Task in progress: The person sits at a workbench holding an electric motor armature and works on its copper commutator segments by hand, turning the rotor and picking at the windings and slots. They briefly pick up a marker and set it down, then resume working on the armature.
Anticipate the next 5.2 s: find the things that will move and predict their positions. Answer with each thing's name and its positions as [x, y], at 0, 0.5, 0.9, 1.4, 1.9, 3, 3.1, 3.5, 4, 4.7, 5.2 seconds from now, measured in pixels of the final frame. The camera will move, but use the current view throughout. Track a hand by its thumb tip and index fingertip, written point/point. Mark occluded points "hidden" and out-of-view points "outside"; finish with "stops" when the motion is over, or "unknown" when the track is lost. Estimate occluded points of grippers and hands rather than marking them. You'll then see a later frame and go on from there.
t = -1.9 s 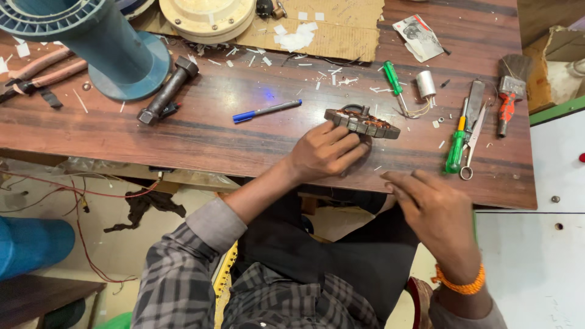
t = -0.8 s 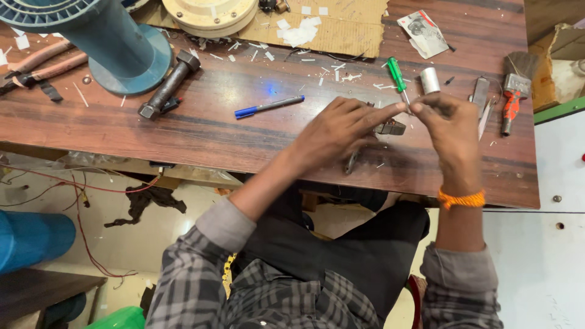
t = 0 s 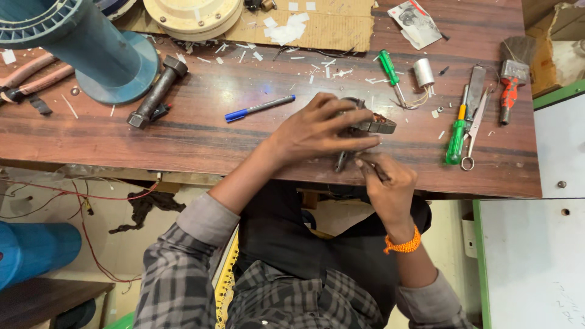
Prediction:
motor armature with copper windings: [360, 121] [361, 114] [363, 113] [364, 116] [363, 114] [361, 112] [358, 110] [359, 109] [360, 108] [361, 111] [360, 113]
left hand: [349, 140]/[377, 135] [361, 140]/[355, 135] [362, 127]/[352, 129] [366, 127]/[381, 78] [356, 145]/[368, 134] [361, 134]/[355, 136] [361, 135]/[355, 137] [361, 131]/[355, 136] [358, 128]/[351, 134] [361, 127]/[384, 73] [358, 122]/[383, 98]
right hand: [361, 161]/[364, 158] [383, 143]/[387, 138] [381, 90]/[384, 87] [405, 126]/[405, 122] [362, 158]/[364, 155] [403, 126]/[406, 118] [390, 124]/[390, 117] [367, 99]/[369, 98] [375, 91]/[378, 89] [410, 117]/[410, 113] [385, 134]/[389, 129]

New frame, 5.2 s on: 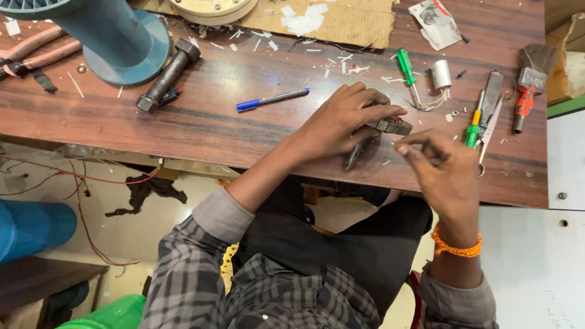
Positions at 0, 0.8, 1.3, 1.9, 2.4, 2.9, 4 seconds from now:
left hand: [373, 131]/[402, 110] [369, 144]/[377, 139] [377, 148]/[370, 142] [377, 140]/[378, 126] [380, 137]/[402, 88] [376, 134]/[404, 89] [374, 136]/[371, 137]
right hand: [400, 146]/[404, 141] [376, 174]/[378, 164] [402, 123]/[408, 120] [406, 100]/[409, 99] [403, 151]/[407, 145] [399, 153]/[400, 148] [397, 108]/[400, 102]

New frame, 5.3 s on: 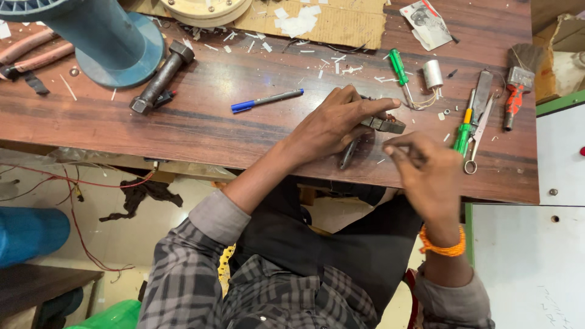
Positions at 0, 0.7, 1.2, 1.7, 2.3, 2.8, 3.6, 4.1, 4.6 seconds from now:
left hand: [372, 136]/[396, 101] [359, 145]/[361, 139] [366, 132]/[362, 131] [375, 134]/[401, 100] [366, 137]/[394, 119] [355, 146]/[360, 139] [369, 129]/[367, 128] [371, 128]/[401, 105] [365, 130]/[398, 101]
right hand: [392, 151]/[396, 147] [397, 172]/[401, 163] [387, 98]/[391, 95] [422, 112]/[422, 110] [371, 148]/[375, 145] [385, 173]/[388, 166] [388, 101]/[391, 98] [421, 106]/[424, 106] [376, 157]/[381, 155]

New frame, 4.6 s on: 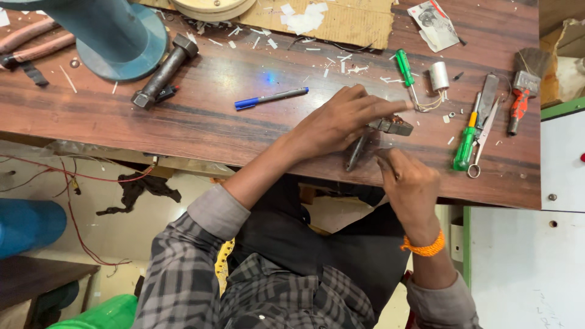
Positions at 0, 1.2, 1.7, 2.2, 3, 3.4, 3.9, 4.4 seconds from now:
left hand: [370, 131]/[406, 103] [376, 131]/[373, 131] [376, 133]/[412, 92] [369, 143]/[385, 140] [365, 135]/[364, 136] [381, 143]/[382, 125] [371, 136]/[395, 96] [366, 152]/[369, 144]
right hand: [380, 158]/[385, 156] [395, 94]/[399, 90] [427, 131]/[426, 127] [377, 161]/[377, 156] [393, 102]/[397, 97] [410, 101]/[414, 99] [394, 163]/[400, 157] [381, 168]/[383, 161]

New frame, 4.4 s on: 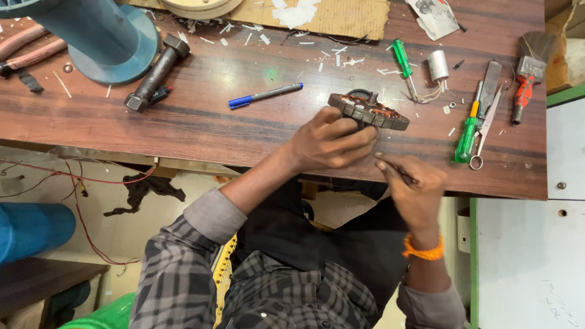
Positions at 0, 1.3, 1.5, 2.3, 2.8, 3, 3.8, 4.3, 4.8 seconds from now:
left hand: [365, 146]/[367, 138] [382, 144]/[383, 123] [377, 127]/[411, 95] [366, 143]/[372, 136] [359, 129]/[352, 128] [361, 131]/[353, 133] [366, 123]/[358, 126] [375, 130]/[407, 91] [372, 127]/[402, 100]
right hand: [380, 162]/[382, 155] [407, 84]/[421, 77] [435, 114]/[432, 114] [377, 165]/[379, 162] [386, 114]/[395, 110] [380, 96]/[381, 93] [387, 93]/[388, 91] [427, 116]/[426, 115] [389, 141]/[394, 135]

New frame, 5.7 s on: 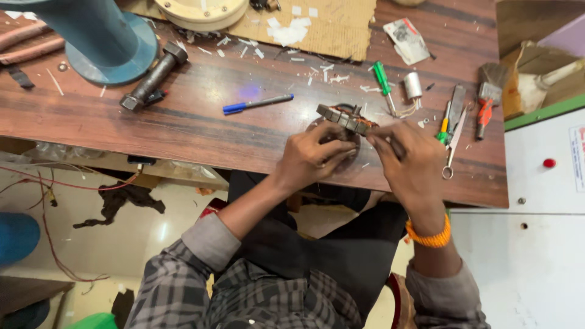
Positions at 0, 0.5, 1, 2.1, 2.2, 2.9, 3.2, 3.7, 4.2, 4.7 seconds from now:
left hand: [348, 155]/[351, 146] [356, 137]/[355, 136] [355, 134]/[380, 104] [347, 134]/[370, 118] [344, 136]/[373, 119] [354, 148]/[349, 143] [353, 142]/[350, 142] [357, 139]/[351, 135] [350, 139]/[374, 96] [344, 142]/[372, 142]
right hand: [371, 138]/[377, 133] [375, 110]/[377, 108] [393, 145]/[393, 141] [361, 159]/[361, 153] [361, 162]/[360, 156] [381, 141]/[384, 134] [368, 107]/[370, 103] [380, 103]/[383, 100] [380, 147]/[383, 141] [355, 168]/[353, 164]

